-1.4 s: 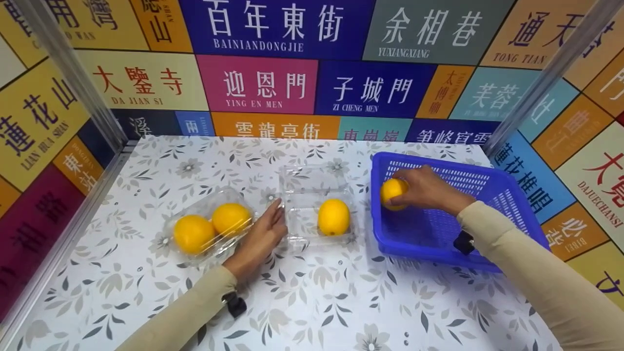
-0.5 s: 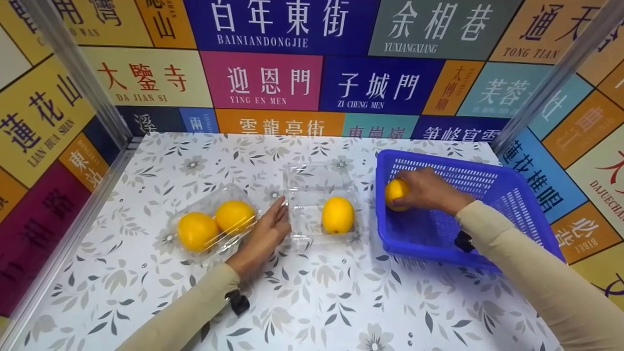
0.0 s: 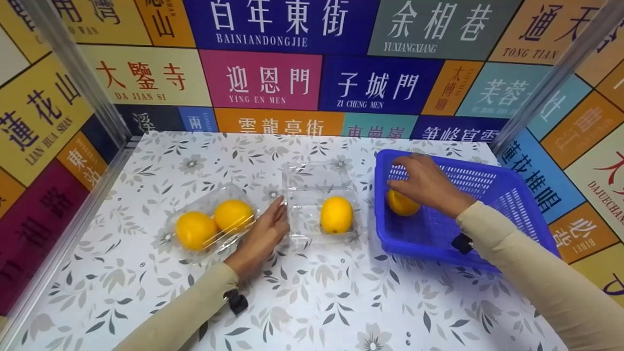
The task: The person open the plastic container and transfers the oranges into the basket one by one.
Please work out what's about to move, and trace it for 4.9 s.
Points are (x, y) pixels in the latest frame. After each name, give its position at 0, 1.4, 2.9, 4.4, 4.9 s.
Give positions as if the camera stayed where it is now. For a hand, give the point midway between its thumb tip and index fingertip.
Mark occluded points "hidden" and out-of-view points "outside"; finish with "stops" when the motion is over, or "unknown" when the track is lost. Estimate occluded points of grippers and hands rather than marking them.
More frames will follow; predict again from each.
right hand: (397, 170) (362, 185) (348, 201) (335, 209) (334, 208)

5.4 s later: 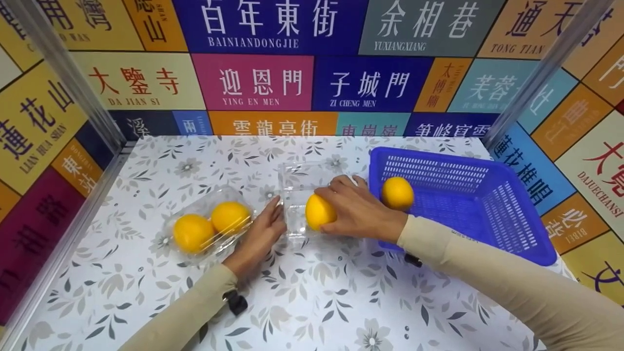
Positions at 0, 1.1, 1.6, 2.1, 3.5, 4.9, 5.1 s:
orange: (321, 212) (332, 196) (343, 184) (353, 180) (378, 168) (405, 171) (412, 170)
right hand: (323, 207) (335, 192) (345, 180) (355, 175) (378, 163) (407, 167) (413, 165)

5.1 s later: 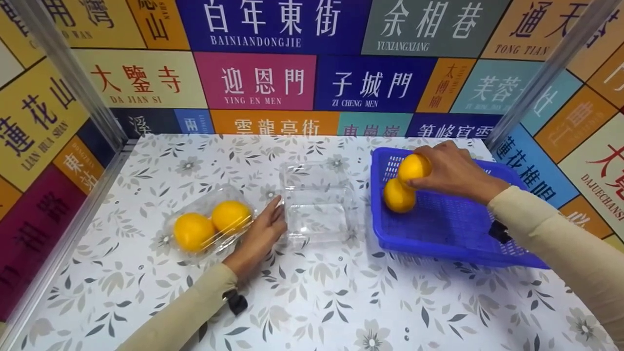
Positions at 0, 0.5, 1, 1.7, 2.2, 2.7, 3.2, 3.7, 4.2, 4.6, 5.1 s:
orange: (414, 171) (427, 177) (431, 182) (429, 191) (429, 193) (445, 200) stops
right hand: (415, 165) (428, 172) (432, 178) (432, 187) (429, 189) (428, 172) (424, 159) (415, 156) (400, 162) (392, 164) (378, 173)

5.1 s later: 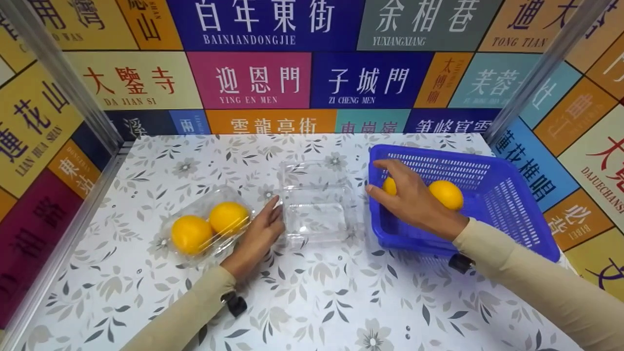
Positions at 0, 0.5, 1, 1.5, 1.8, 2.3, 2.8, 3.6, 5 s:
open clear plastic clamshell container: (315, 202) (315, 202) (315, 202) (315, 202) (315, 202) (315, 202) (315, 201) (317, 202) (300, 184)
right hand: (375, 171) (362, 183) (342, 193) (329, 198) (326, 196) (331, 198) (344, 198) (339, 204) (323, 189)

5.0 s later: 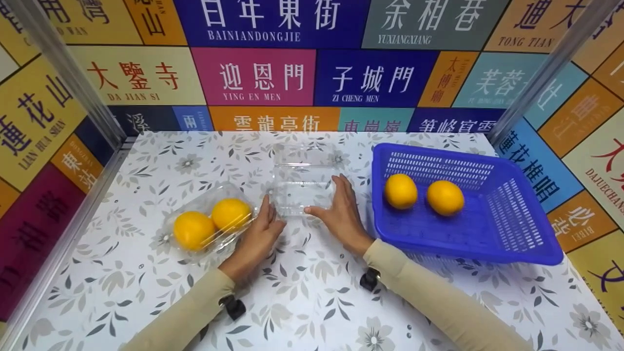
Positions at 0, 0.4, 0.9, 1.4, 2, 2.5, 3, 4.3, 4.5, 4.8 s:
open clear plastic clamshell container: (303, 181) (298, 174) (295, 170) stops
left hand: (282, 200) (281, 202) (280, 202) (292, 216) (291, 225) (285, 231) (276, 229) (236, 223) (230, 221) (227, 223)
right hand: (326, 187) (321, 180) (316, 178) (320, 177) (316, 180) (309, 185) (293, 198) (267, 213) (264, 215) (259, 218)

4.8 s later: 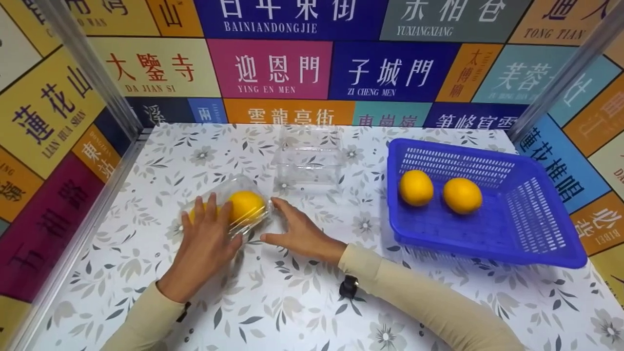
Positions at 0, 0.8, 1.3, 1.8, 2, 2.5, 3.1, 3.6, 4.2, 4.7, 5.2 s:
closed clear container holding two oranges: (225, 214) (230, 213) (253, 215) (269, 217) (278, 219) (300, 218) (313, 216) stops
left hand: (241, 216) (242, 218) (261, 223) (278, 227) (286, 228) (307, 228) (319, 225) (331, 226) (351, 223) stops
right hand: (273, 211) (273, 207) (288, 209) (306, 215) (315, 218) (335, 222) (349, 221) (351, 220) stops

